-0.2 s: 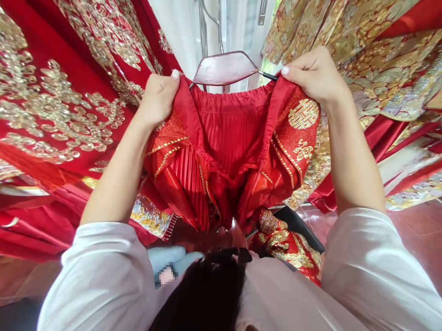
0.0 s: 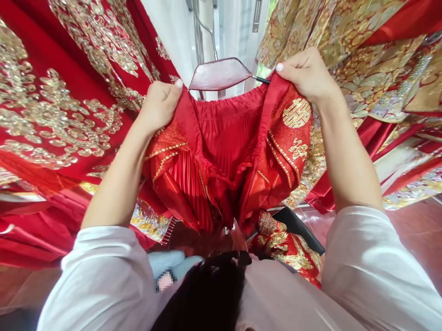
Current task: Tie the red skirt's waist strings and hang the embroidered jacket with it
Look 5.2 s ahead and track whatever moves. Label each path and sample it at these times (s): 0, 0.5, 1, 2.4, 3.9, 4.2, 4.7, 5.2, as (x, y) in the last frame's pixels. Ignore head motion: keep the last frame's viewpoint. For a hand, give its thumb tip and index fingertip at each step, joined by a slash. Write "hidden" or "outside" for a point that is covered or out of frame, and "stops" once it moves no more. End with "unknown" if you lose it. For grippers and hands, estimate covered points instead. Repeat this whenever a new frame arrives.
red pleated skirt with waist strings: (227, 156) (220, 158) (218, 163) (224, 161) stops
left hand: (182, 79)/(167, 103) (186, 78)/(166, 101) (179, 86)/(161, 106) (221, 207)/(225, 210) (222, 195)/(225, 199) (223, 197)/(224, 199) (213, 195)/(220, 197) (221, 208)/(228, 216)
right hand: (277, 69)/(293, 83) (256, 58)/(286, 61) (281, 92)/(292, 111) (221, 205)/(224, 213) (218, 170)/(217, 179) (222, 182)/(224, 189) (225, 185)/(223, 183) (222, 198)/(220, 203)

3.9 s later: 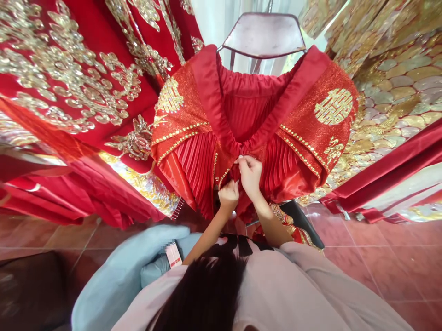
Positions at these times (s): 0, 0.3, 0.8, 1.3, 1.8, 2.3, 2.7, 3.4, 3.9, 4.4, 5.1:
red pleated skirt with waist strings: (245, 143) (245, 142) (246, 144) (245, 144) (246, 143) (245, 141) (243, 139) (243, 140) (246, 148) (245, 151) (241, 151)
left hand: (235, 181)/(237, 185) (236, 183)/(236, 186) (229, 181)/(234, 183) (237, 195)/(242, 203) (236, 194)/(238, 194) (236, 171)/(231, 161) (232, 178)/(225, 176) (238, 185)/(242, 184) (101, 113)/(94, 123) (84, 80)/(77, 97) (227, 131)/(233, 121)
right hand: (239, 154)/(236, 164) (239, 168)/(240, 175) (243, 172)/(240, 169) (237, 184)/(234, 189) (239, 188)/(235, 190) (232, 194)/(226, 199) (233, 192)/(228, 196) (237, 192)/(231, 197) (337, 144)/(336, 125) (349, 125)/(347, 117) (270, 119)/(261, 119)

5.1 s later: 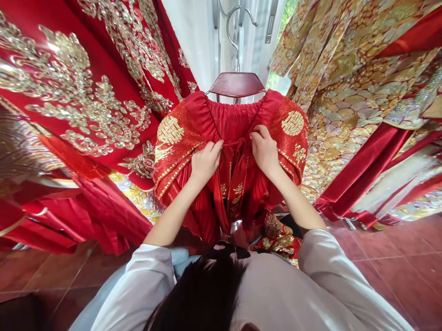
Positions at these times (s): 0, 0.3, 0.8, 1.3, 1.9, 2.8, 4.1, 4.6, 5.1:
red pleated skirt with waist strings: (231, 165) (230, 166) (233, 168) (231, 171) (231, 165) (232, 165) (234, 159) (237, 150) (237, 149)
red jacket with gold embroidery: (280, 239) (280, 239) (280, 239) (280, 239) (280, 239) (280, 239) (280, 239) (280, 239) (297, 247)
left hand: (218, 149)/(223, 142) (226, 149)/(225, 143) (192, 116)/(189, 122) (204, 115)/(203, 114) (229, 133)/(231, 136) (227, 133)/(226, 134) (191, 88)/(171, 110) (230, 175)/(224, 169) (281, 221)/(275, 222)
right hand: (252, 138)/(245, 139) (249, 142)/(246, 144) (276, 122)/(277, 122) (246, 130)/(242, 132) (237, 132)/(227, 127) (251, 118)/(250, 127) (316, 113)/(298, 113) (294, 183)/(288, 181) (278, 235)/(277, 228)

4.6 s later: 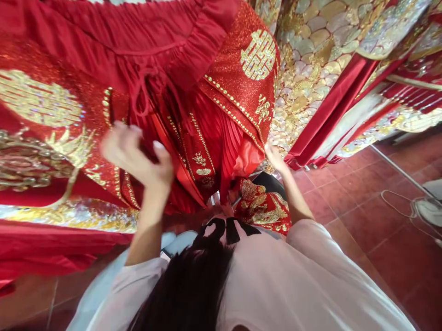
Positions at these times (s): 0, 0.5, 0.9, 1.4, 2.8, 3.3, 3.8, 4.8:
red pleated skirt with waist strings: (180, 115) (180, 113) (180, 113) (180, 113) (180, 113) (180, 113) (180, 113) (227, 128)
red jacket with gold embroidery: (262, 207) (270, 205) (254, 203) (186, 233) hidden hidden hidden (81, 147)
left hand: (186, 153)/(178, 146) (254, 186)/(249, 188) (233, 196)/(228, 197) (124, 224)/(126, 229) outside/(50, 31) outside (132, 29)/outside (120, 4)/outside
right hand: (263, 146)/(257, 145) (253, 198)/(251, 191) (236, 194)/(234, 194) (179, 195)/(173, 192) (38, 56)/(108, 72) (128, 79)/(170, 101) (135, 101)/(158, 111) (189, 16)/outside

